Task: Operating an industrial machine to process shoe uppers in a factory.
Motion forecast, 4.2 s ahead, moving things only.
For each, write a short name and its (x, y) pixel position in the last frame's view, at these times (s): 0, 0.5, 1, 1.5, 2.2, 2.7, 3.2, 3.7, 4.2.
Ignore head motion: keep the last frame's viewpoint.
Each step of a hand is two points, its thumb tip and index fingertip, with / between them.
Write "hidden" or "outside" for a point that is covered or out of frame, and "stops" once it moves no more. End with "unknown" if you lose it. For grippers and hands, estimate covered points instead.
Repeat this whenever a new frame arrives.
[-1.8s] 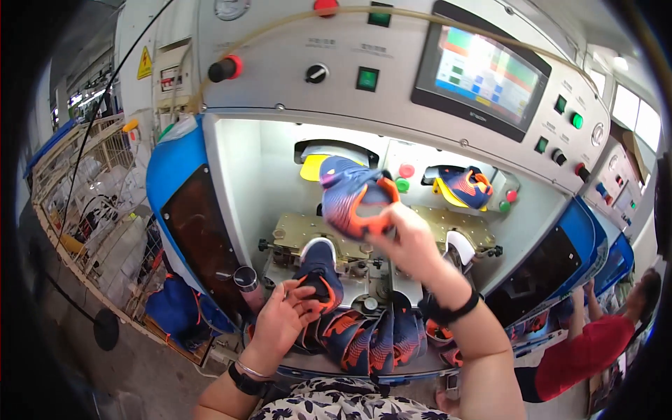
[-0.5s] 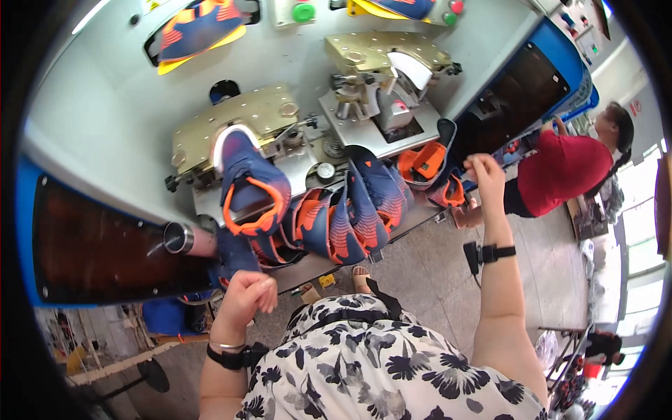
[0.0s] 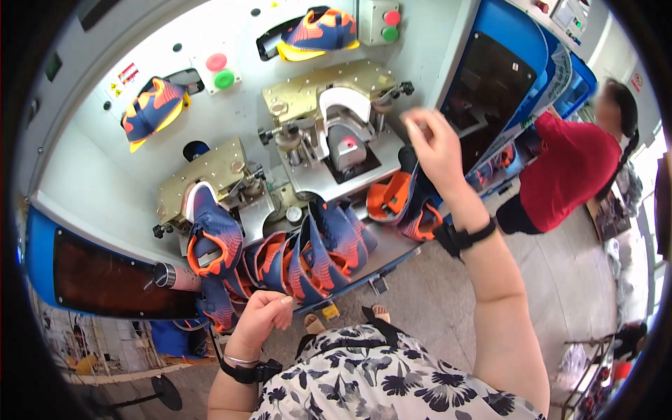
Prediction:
navy and orange shoe upper: (320, 31) (322, 45) (364, 168) (349, 154) (350, 155) (352, 165) (354, 167) (365, 162) (370, 161)
left hand: (287, 299)/(276, 320) (371, 264)/(377, 275) (374, 215)/(369, 207) (358, 197)/(363, 195) (361, 199)/(364, 197) (362, 207)/(364, 206) (363, 209)/(367, 206) (377, 193)/(368, 191) (377, 184)/(374, 188)
right hand: (410, 125)/(410, 121) (332, 68)/(340, 58) (389, 220)/(392, 202) (348, 184)/(347, 154) (352, 184)/(350, 158) (348, 174)/(351, 142) (354, 175)/(351, 143) (409, 173)/(409, 162) (423, 255)/(414, 258)

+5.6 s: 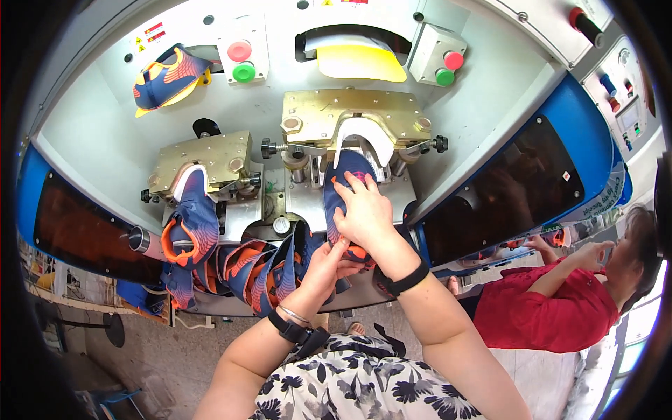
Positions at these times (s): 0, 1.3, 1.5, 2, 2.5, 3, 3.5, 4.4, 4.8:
navy and orange shoe upper: (350, 199) (355, 196) (355, 197) (356, 196) (354, 197) (355, 197) (352, 202) (360, 205) (367, 206)
left hand: (343, 238)/(353, 244) (347, 234)/(355, 239) (348, 238)/(356, 242) (347, 240)/(355, 243) (347, 240)/(355, 246) (346, 241)/(354, 248) (351, 247)/(353, 248) (362, 249)/(355, 241) (353, 212)/(360, 214)
right hand: (341, 211)/(340, 184) (348, 201)/(356, 179) stops

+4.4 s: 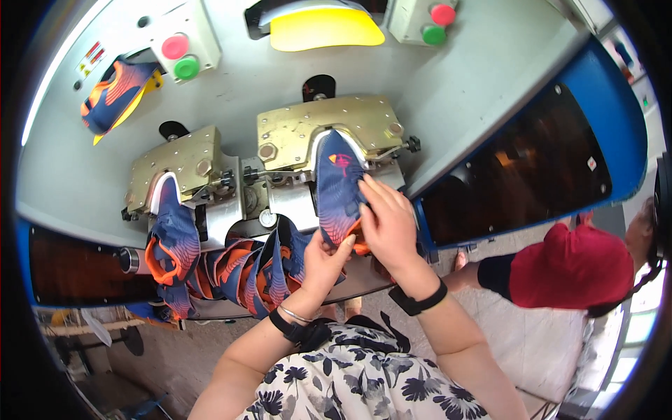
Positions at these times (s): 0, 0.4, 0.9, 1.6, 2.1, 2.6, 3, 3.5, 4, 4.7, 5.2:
navy and orange shoe upper: (342, 189) (349, 191) (348, 193) (313, 332) (271, 419) outside outside (109, 410) (94, 389) (100, 390) (108, 396)
left hand: (350, 237)/(342, 228) (334, 201)/(343, 200) (354, 211)/(352, 202) (308, 374)/(310, 339) outside/(262, 417) outside outside (111, 410)/(107, 406) (100, 390)/(95, 381) (101, 393)/(96, 382) (110, 399)/(108, 391)
right hand: (367, 207)/(367, 183) (413, 299)/(405, 298) (398, 286)/(394, 280) (395, 304)/(362, 279) (279, 416)/(268, 414) outside outside unknown

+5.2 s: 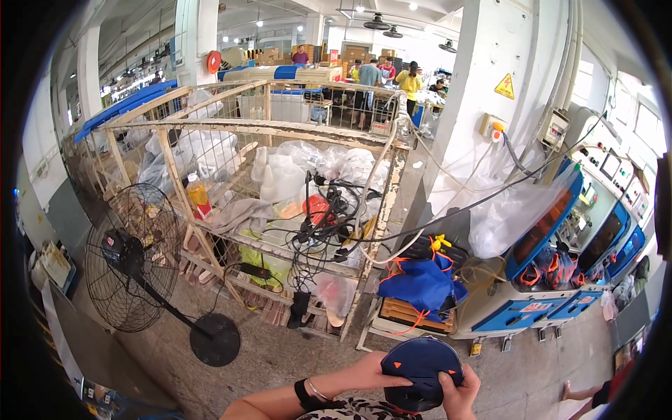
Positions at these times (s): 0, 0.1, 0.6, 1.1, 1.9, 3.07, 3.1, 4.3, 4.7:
navy and orange shoe upper: (421, 372) (426, 372) (453, 370) (446, 374) (432, 383) (432, 392) (432, 392) (436, 389) (407, 390)
left hand: (405, 385)/(412, 366) (412, 384)/(418, 365) (438, 383)/(442, 368) (436, 378)/(438, 365) (416, 374)/(423, 360) (429, 378)/(438, 367) (430, 379)/(438, 368) (401, 400)/(407, 388) (403, 390)/(411, 372)
right hand: (439, 375)/(443, 369) (444, 374)/(450, 368) (476, 378)/(483, 362) (472, 376)/(479, 369) (455, 380)/(457, 376) (448, 385)/(459, 372) (444, 386)/(456, 369) (482, 378)/(490, 376) (431, 390)/(439, 388)

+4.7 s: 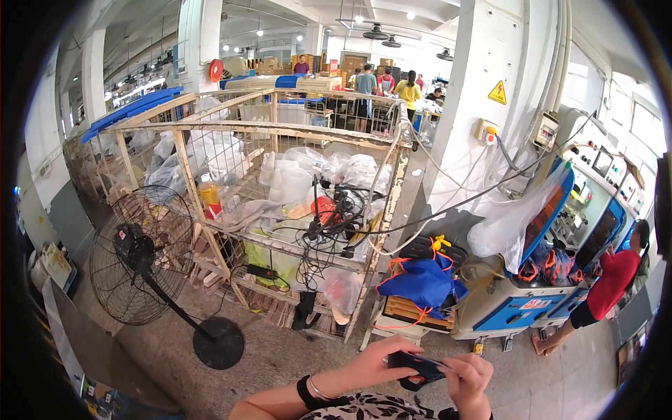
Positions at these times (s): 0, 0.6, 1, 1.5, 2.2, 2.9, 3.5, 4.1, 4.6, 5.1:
navy and orange shoe upper: (418, 369) (424, 371) (434, 365) (429, 364) (432, 373) (454, 351) (436, 359) (497, 343) (577, 348) (589, 345)
left hand: (414, 369)/(420, 351) (422, 370)/(430, 360) (421, 362)/(423, 354) (408, 363)/(412, 352) (429, 365)/(443, 345) (426, 361)/(431, 348) (416, 355)/(418, 350) (459, 343)/(463, 341) (542, 366)/(544, 356) (554, 368)/(559, 352)
right hand: (441, 368)/(448, 364) (434, 370)/(446, 366) (490, 350)/(480, 354) (463, 360)/(457, 356) (428, 381)/(442, 382) (476, 350)/(482, 348) (460, 368)/(465, 365) (483, 388)/(487, 362) (559, 385)/(563, 372) (570, 378)/(574, 371)

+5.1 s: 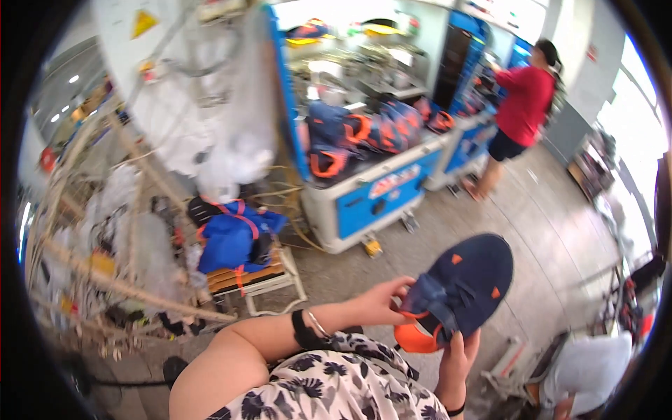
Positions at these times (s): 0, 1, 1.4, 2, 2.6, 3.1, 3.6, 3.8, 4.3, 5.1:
navy and orange shoe upper: (336, 124) (336, 124) (336, 124) (336, 124) (346, 124) (381, 105) (415, 83) (420, 85) (441, 89) (420, 99)
navy and orange shoe upper: (458, 292) (429, 128) (403, 93) (399, 88) (399, 88) (399, 88) (399, 88) (399, 88) (399, 88) hidden
navy and orange shoe upper: hidden (424, 111) (424, 111) (424, 111) (424, 111) (424, 111) (439, 106) (455, 96) (446, 94) (428, 111)
left hand: (409, 321)/(418, 285) (414, 167)/(406, 163) (388, 123)/(368, 126) (348, 151)/(347, 161) (344, 150)/(337, 145) (367, 114)/(359, 119) (405, 91)/(398, 96) (411, 91)/(405, 93) (436, 97)/(435, 96) (415, 105)/(410, 105)
right hand: (454, 333)/(468, 310) (479, 179)/(476, 177) (455, 128)/(452, 128) (423, 110)/(422, 111) (444, 114)/(441, 117) (431, 123)/(430, 128) (439, 116)/(438, 117) (457, 115)/(457, 114) (444, 111)/(449, 104) (456, 140)/(460, 137)

